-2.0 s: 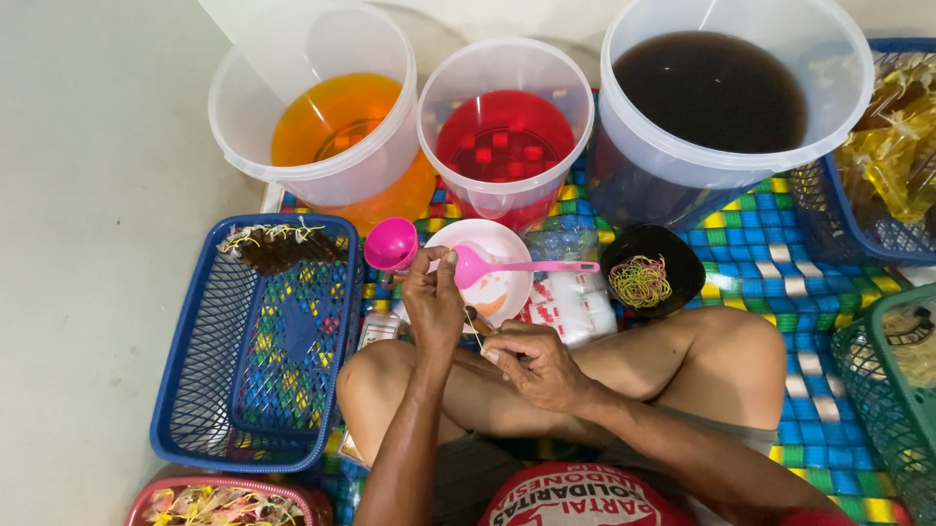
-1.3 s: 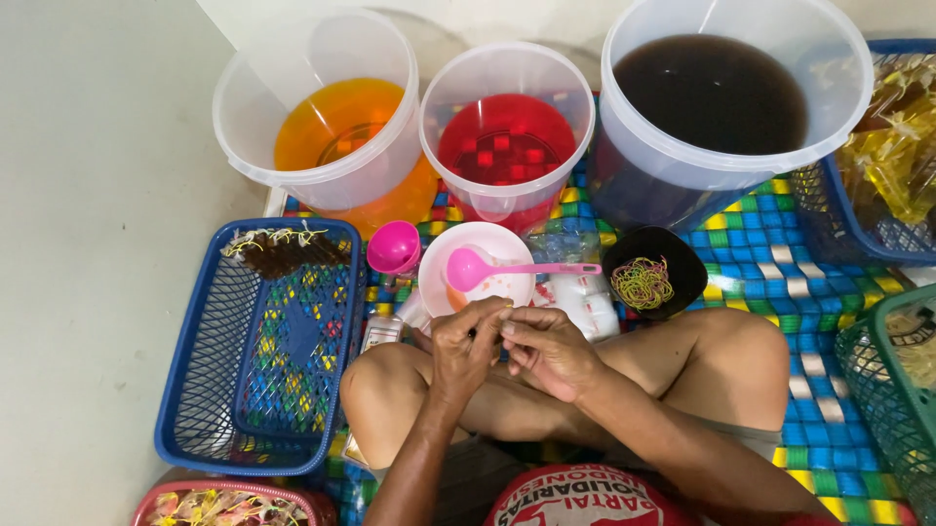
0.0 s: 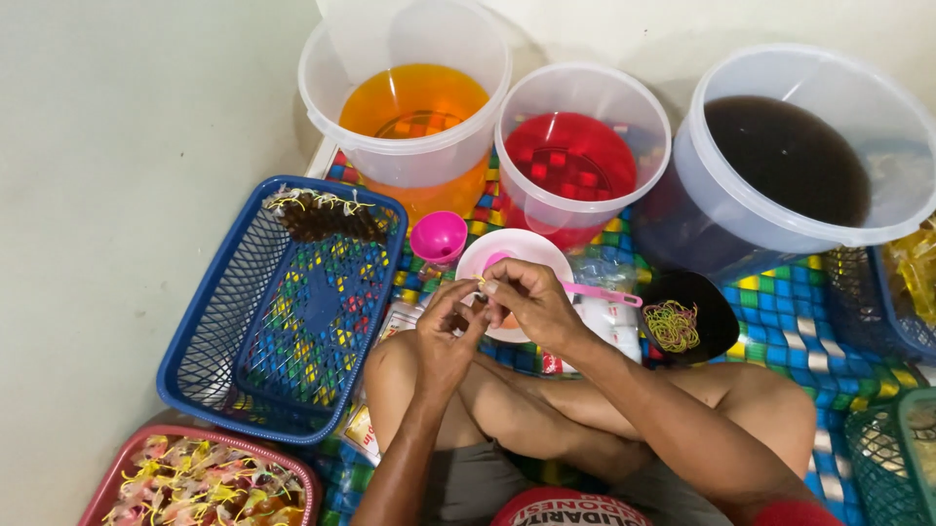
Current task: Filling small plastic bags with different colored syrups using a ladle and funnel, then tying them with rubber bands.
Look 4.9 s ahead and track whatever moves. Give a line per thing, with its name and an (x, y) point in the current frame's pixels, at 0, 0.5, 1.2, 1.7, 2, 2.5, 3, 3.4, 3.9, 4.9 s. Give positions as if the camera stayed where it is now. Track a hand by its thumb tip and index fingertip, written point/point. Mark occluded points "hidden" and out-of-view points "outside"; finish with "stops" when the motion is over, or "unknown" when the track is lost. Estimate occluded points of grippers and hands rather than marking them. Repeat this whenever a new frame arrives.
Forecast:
small plastic bag of dark syrup: (477, 304) (404, 255) (387, 253) (392, 259) (404, 266) (409, 263) (402, 260) (405, 263) (402, 258) (357, 217)
yellow rubber band: (481, 283) (403, 238) (382, 235) (386, 232) (390, 238) (394, 239) (398, 248) (398, 241) (396, 241) (352, 203)
left hand: (492, 310)/(480, 281) (421, 269)/(407, 243) (399, 263)/(386, 239) (387, 246)/(388, 239) (382, 244)/(386, 242) (387, 244)/(389, 241) (390, 246)/(394, 244) (389, 247)/(391, 245) (391, 243)/(395, 242) (354, 224)/(362, 221)
right hand: (487, 287)/(477, 288) (412, 234)/(406, 236) (388, 233)/(388, 236) (393, 235)/(391, 236) (401, 233)/(400, 235) (410, 220)/(406, 218) (393, 242)/(389, 230) (411, 230)/(407, 226) (402, 240)/(400, 231) (370, 222)/(365, 217)

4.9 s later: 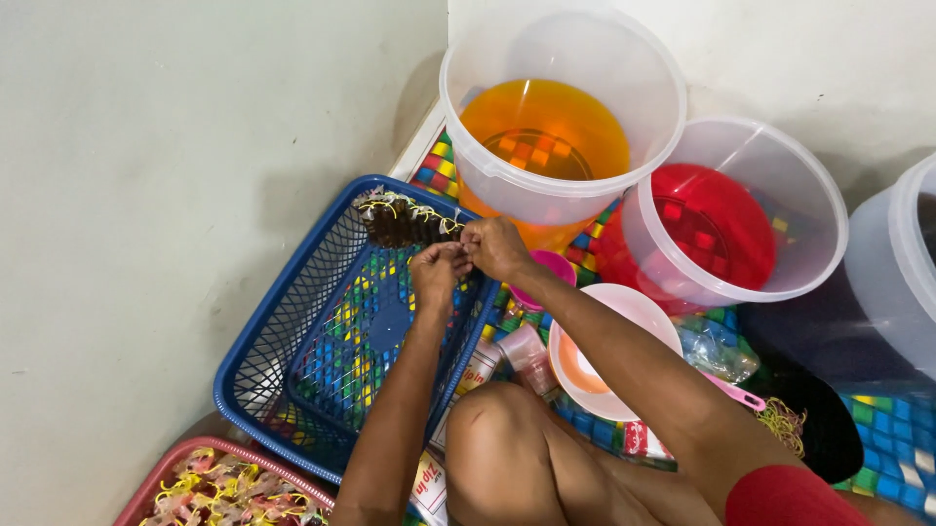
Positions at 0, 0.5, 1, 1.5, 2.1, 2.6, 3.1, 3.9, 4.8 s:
small plastic bag of dark syrup: (458, 243) (459, 249) (464, 243) (476, 244) (482, 262) stops
left hand: (452, 249)/(461, 247) (476, 267)/(465, 263) (474, 259)/(461, 258) (478, 268)/(467, 267) (539, 310)/(538, 310) (701, 457)/(700, 455) (692, 443)/(689, 446) (732, 499)/(748, 495) (742, 470)/(743, 470)
right hand: (469, 250)/(465, 245) (470, 232)/(464, 230) (476, 236)/(470, 225) (495, 244)/(489, 234) (629, 309)/(624, 302) (742, 429)/(737, 431) (750, 432)/(745, 439) (730, 453)/(727, 442) (748, 482)/(747, 462)

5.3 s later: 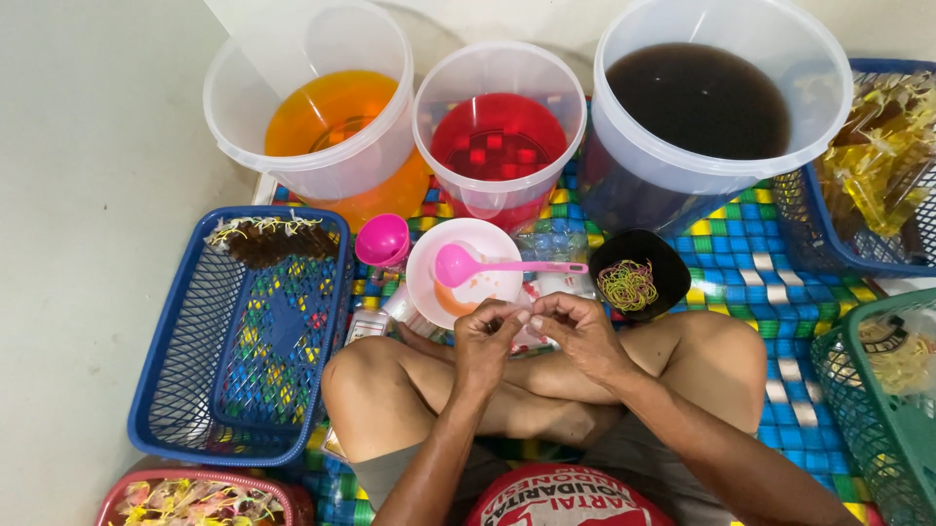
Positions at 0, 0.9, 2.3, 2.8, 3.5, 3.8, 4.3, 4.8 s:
small clear plastic bag: (525, 319) (521, 324) (488, 314) (401, 297) (400, 273) (421, 270) (442, 276) (449, 282)
pink plastic funnel: (382, 240) (382, 240) (382, 240) (382, 240) (388, 208) (467, 199) (493, 215) (494, 235)
left hand: (529, 317)/(526, 309) (522, 332)/(519, 321) (495, 326)/(487, 320) (416, 298)/(404, 293) (406, 275)/(400, 271) (431, 268)/(425, 264) (453, 274)/(446, 271) (465, 281)/(452, 271)
right hand: (530, 324)/(529, 314) (531, 314)/(528, 317) (499, 301)/(491, 295) (403, 253)/(390, 227) (418, 237)/(410, 229) (502, 240)/(500, 229) (527, 257)/(529, 242) (533, 272)/(528, 261)

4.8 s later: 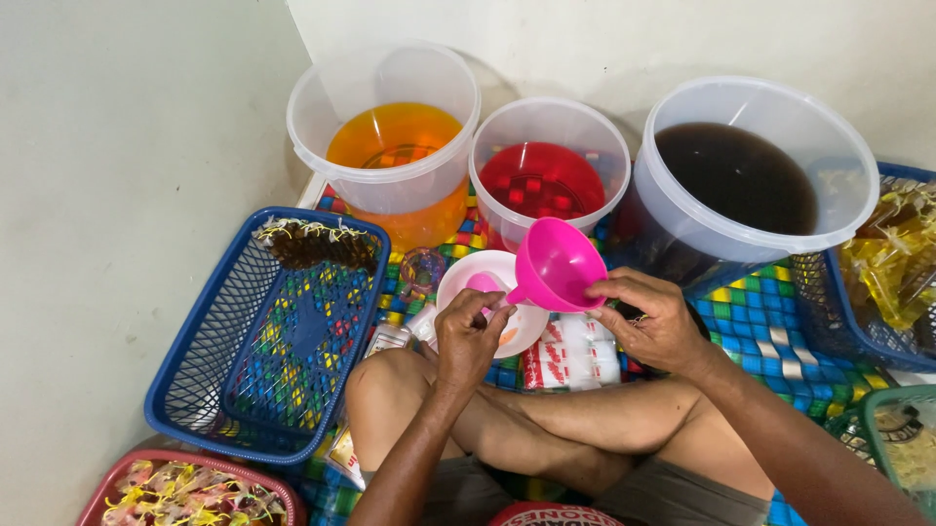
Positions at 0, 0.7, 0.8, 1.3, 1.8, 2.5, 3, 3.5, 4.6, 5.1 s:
small clear plastic bag: (500, 305) (508, 303) (510, 303) (516, 308) (521, 314) (523, 312) (523, 314) (527, 321) (570, 327) (557, 327)
pink plastic funnel: (559, 266) (578, 254) (579, 254) (586, 255) (592, 257) (593, 259) (593, 259) (586, 267) (643, 280) (627, 289)
left hand: (515, 307)/(505, 296) (519, 316)/(501, 285) (520, 316)/(501, 282) (523, 319)/(502, 278) (520, 319)/(497, 273) (524, 320)/(493, 274) (523, 316)/(496, 271) (528, 324)/(511, 278) (576, 336)/(544, 284) (570, 333)/(551, 299)
right hand: (589, 305)/(585, 295) (606, 298)/(607, 284) (610, 296)/(609, 287) (624, 292)/(618, 288) (631, 292)/(622, 286) (630, 295)/(624, 289) (630, 293)/(623, 289) (620, 292)/(614, 285) (673, 324)/(672, 317) (647, 333)/(655, 318)

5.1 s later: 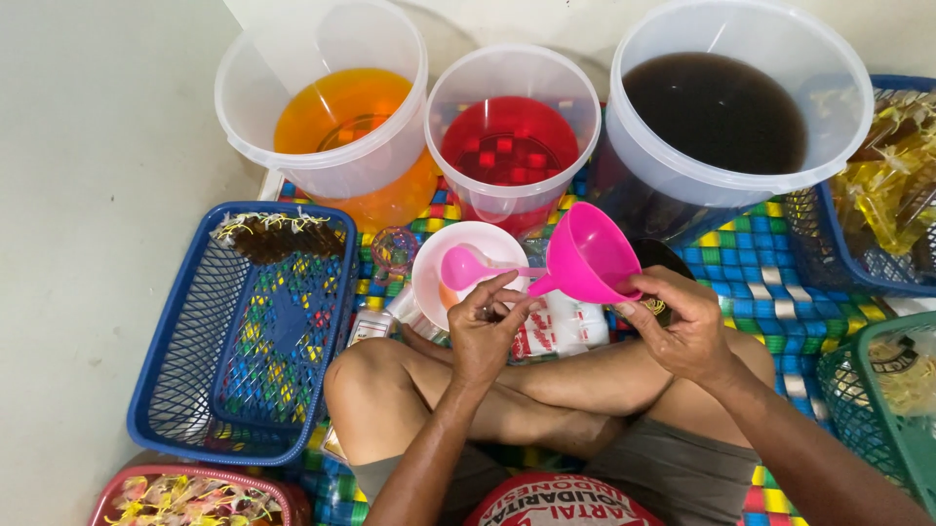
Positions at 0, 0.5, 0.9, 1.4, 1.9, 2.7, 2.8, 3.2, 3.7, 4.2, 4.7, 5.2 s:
small clear plastic bag: (524, 300) (530, 304) (533, 301) (531, 299) (533, 299) (470, 284) (460, 287) hidden hidden hidden hidden hidden
pink plastic funnel: (588, 256) (571, 259) (565, 248) (555, 245) (546, 245) (457, 213) (442, 217) (411, 229) (434, 241) (482, 246) (627, 176) (678, 127)
pink plastic ladle: (507, 270) (507, 270) (507, 270) (507, 270) (507, 270) (507, 270) (507, 270) (465, 266) (451, 255) (635, 160) outside outside
left hand: (538, 304)/(515, 272) (543, 304)/(533, 285) (547, 296)/(530, 269) (542, 296)/(520, 255) (546, 292)/(538, 270) (481, 256)/(473, 257) (470, 258)/(462, 259) (442, 267)/(433, 267) (451, 276)/(447, 282) (487, 284)/(484, 285) (623, 222)/(622, 207) (678, 170)/(673, 167)
right hand: (613, 300)/(620, 283) (601, 300)/(595, 290) (596, 284)/(591, 273) (584, 287)/(575, 278) (580, 282)/(570, 266) (528, 286)/(527, 273) (542, 276)/(542, 251) (539, 280)/(534, 265) (503, 253)/(504, 246) (696, 154)/(686, 147) outside (909, 89)/(911, 81)

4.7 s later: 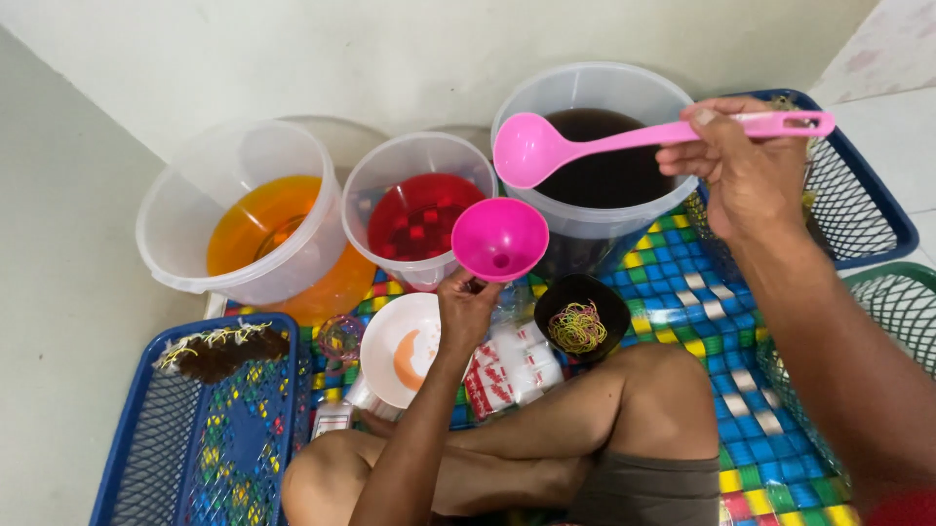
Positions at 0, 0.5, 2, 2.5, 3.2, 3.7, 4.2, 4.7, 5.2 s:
pink plastic funnel: (499, 240) (535, 186) (528, 203) (485, 233) (374, 306) (362, 315) stops
pink plastic ladle: (636, 139) (709, 96) (660, 122) (589, 110) (294, 289) (263, 315) (260, 317) (255, 324) (249, 328)
left hand: (506, 281)/(502, 268) (547, 222)/(541, 220) (541, 235)/(535, 230) (496, 272)/(492, 262) (386, 342)/(379, 326) (377, 350)/(368, 334) (378, 346)/(370, 336) (380, 344)/(370, 328) (378, 343)/(369, 329)
right hand: (701, 114)/(696, 107) (698, 126)/(697, 120) (698, 115)/(703, 117) (671, 54)/(666, 61) (453, 162)/(449, 161) (434, 180)/(431, 175) stops

